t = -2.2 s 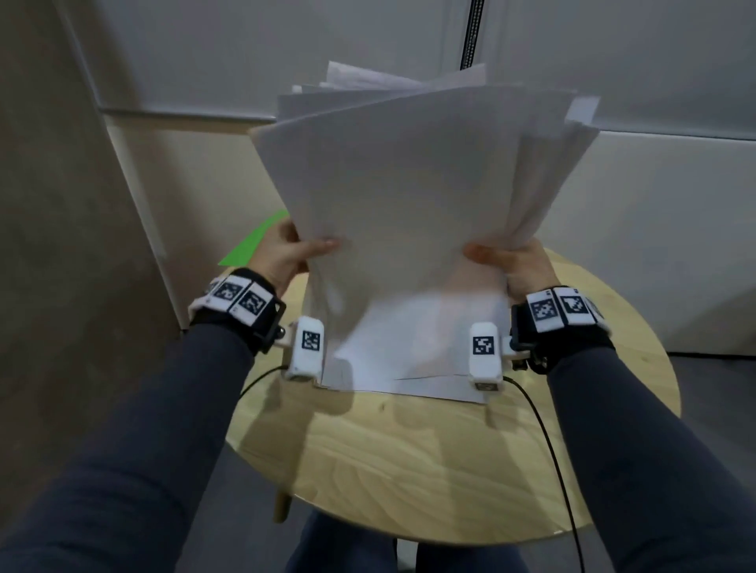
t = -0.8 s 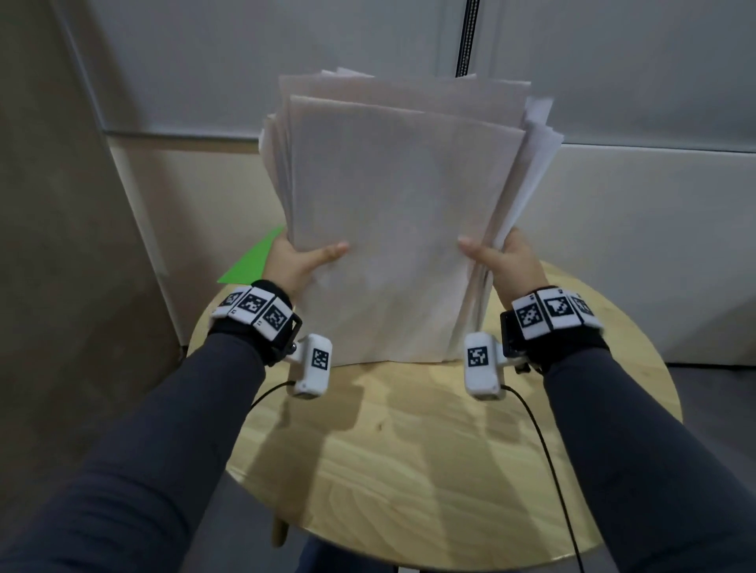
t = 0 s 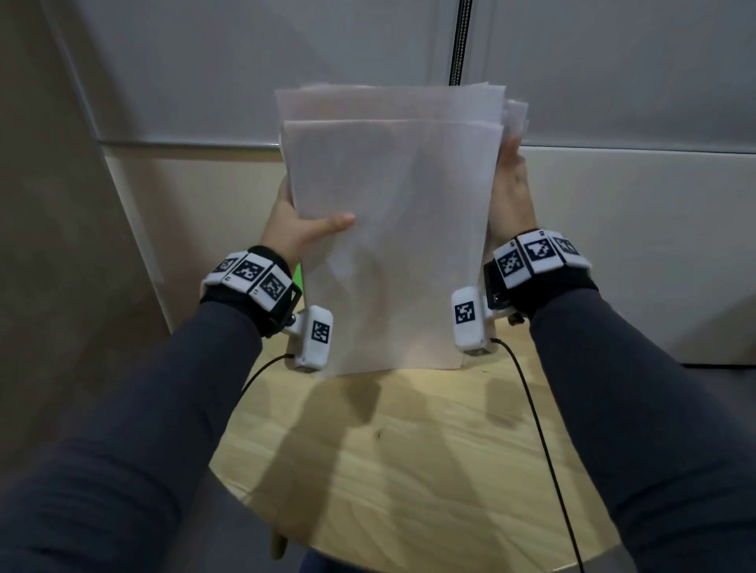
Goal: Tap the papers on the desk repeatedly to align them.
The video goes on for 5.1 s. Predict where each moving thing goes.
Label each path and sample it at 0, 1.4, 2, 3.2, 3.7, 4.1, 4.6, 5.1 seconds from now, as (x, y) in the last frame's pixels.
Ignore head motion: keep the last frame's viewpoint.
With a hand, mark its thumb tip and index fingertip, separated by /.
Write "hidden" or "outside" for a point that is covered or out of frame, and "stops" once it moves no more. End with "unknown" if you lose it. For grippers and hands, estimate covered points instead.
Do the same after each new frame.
stack of white papers: (392, 239) (396, 245) (393, 250) (392, 251) (393, 251) (374, 187) (403, 223) (412, 240)
left hand: (354, 224)/(324, 183) (373, 145)/(315, 90) (358, 137)/(318, 108) (336, 233)/(322, 218) (347, 269)/(334, 246) (334, 225)/(320, 212) (238, 231)/(222, 216) (316, 257)/(304, 246)
right hand: (517, 126)/(485, 146) (432, 133)/(480, 76) (455, 124)/(490, 99) (444, 224)/(469, 214) (445, 238)/(454, 240) (463, 279)/(506, 303) (491, 242)/(497, 235) (490, 251)/(511, 249)

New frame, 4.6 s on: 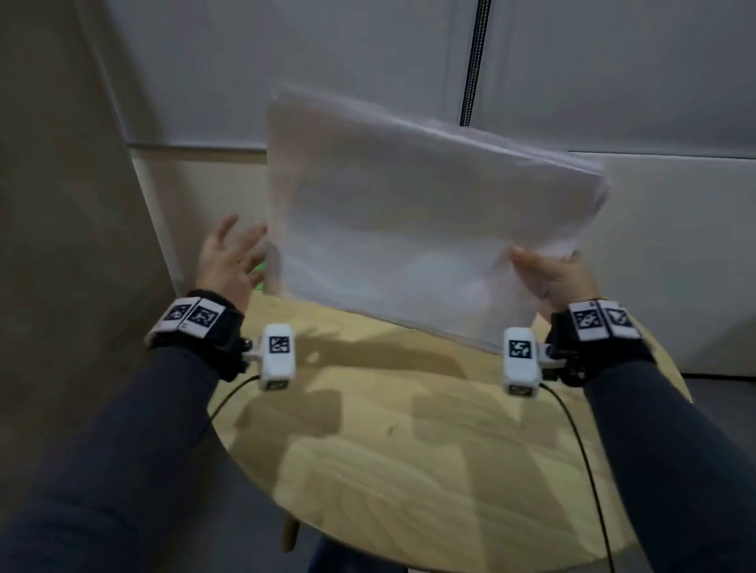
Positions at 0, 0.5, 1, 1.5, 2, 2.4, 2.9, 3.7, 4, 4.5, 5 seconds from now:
stack of white papers: (419, 225) (428, 241) (411, 284) (414, 300) (415, 284) (452, 224) (430, 243) (426, 233) (419, 250) (417, 250) (421, 257)
left hand: (260, 230)/(246, 216) (334, 256)/(322, 246) (329, 287)/(325, 271) (392, 234)/(331, 148) (405, 251)/(411, 234) (393, 219)/(392, 187) (382, 257)/(363, 232) (377, 265)/(364, 234) (370, 250)/(358, 234) (379, 201)/(336, 185) (436, 191)/(431, 154)
right hand: (505, 244)/(512, 238) (504, 253)/(525, 251) (500, 288)/(502, 276) (500, 293)/(501, 276) (493, 256)/(517, 238) (498, 240)/(502, 235) (480, 245)/(500, 224) (461, 310)/(465, 300) (461, 302)/(471, 286) (471, 239)/(478, 231) (471, 254)/(477, 236)

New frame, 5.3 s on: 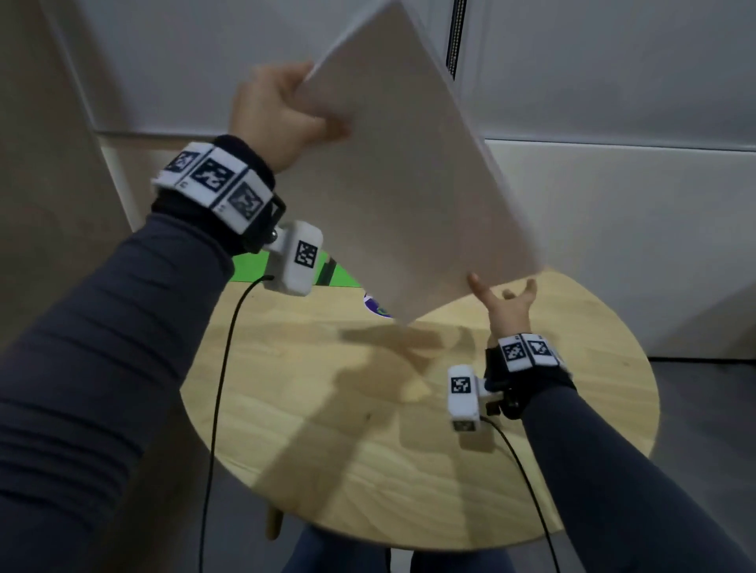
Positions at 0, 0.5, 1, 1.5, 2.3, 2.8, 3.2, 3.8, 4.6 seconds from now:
stack of white papers: (396, 183) (389, 242) (389, 247) (388, 266) (395, 282) (423, 195) (410, 241) stops
left hand: (361, 132)/(351, 108) (285, 220)/(275, 207) (307, 268)/(295, 240) (303, 293)/(300, 281) (392, 252)/(392, 209) (358, 187)/(350, 163) (360, 243)/(343, 220) (354, 175)/(291, 118) (383, 133)/(341, 123)
right hand: (467, 275)/(525, 274) (479, 269)/(476, 251) (469, 272)/(472, 255) (454, 294)/(467, 286) (453, 287)/(456, 274) (464, 201)/(475, 192) (446, 234)/(460, 222) (473, 173)/(552, 110) (463, 162)/(517, 127)

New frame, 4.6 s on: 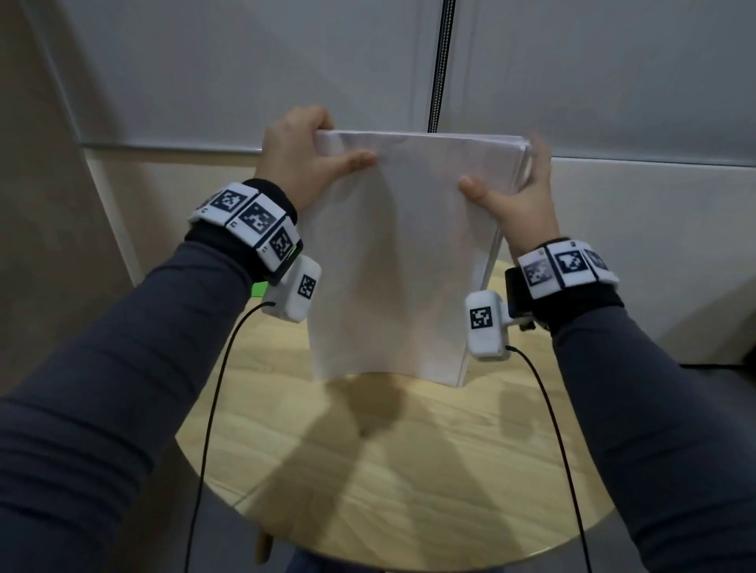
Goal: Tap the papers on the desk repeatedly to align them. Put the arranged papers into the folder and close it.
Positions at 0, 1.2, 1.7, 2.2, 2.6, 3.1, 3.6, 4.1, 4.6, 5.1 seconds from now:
stack of white papers: (399, 260) (394, 256) (396, 253) (379, 213) (405, 231) (406, 237) (432, 290) (441, 322) stops
green folder with black spine: (259, 289) (259, 289) (259, 289) (259, 289) (259, 289) (341, 235) (366, 331) (381, 349) (367, 336) (340, 377)
left hand: (374, 151)/(332, 141) (352, 290)/(343, 271) (349, 302)/(346, 287) (345, 247)/(344, 232) (322, 257)/(315, 264) (337, 308)/(325, 302) (377, 387)/(367, 364) (368, 373)/(360, 369) (281, 361)/(242, 363) (270, 257)/(275, 266)
right hand: (452, 180)/(504, 146) (424, 284)/(428, 281) (418, 320)/(433, 320) (440, 303)/(437, 296) (445, 273)/(441, 273) (438, 273)/(437, 274) (473, 325)/(473, 326) (491, 369)/(494, 367) stops

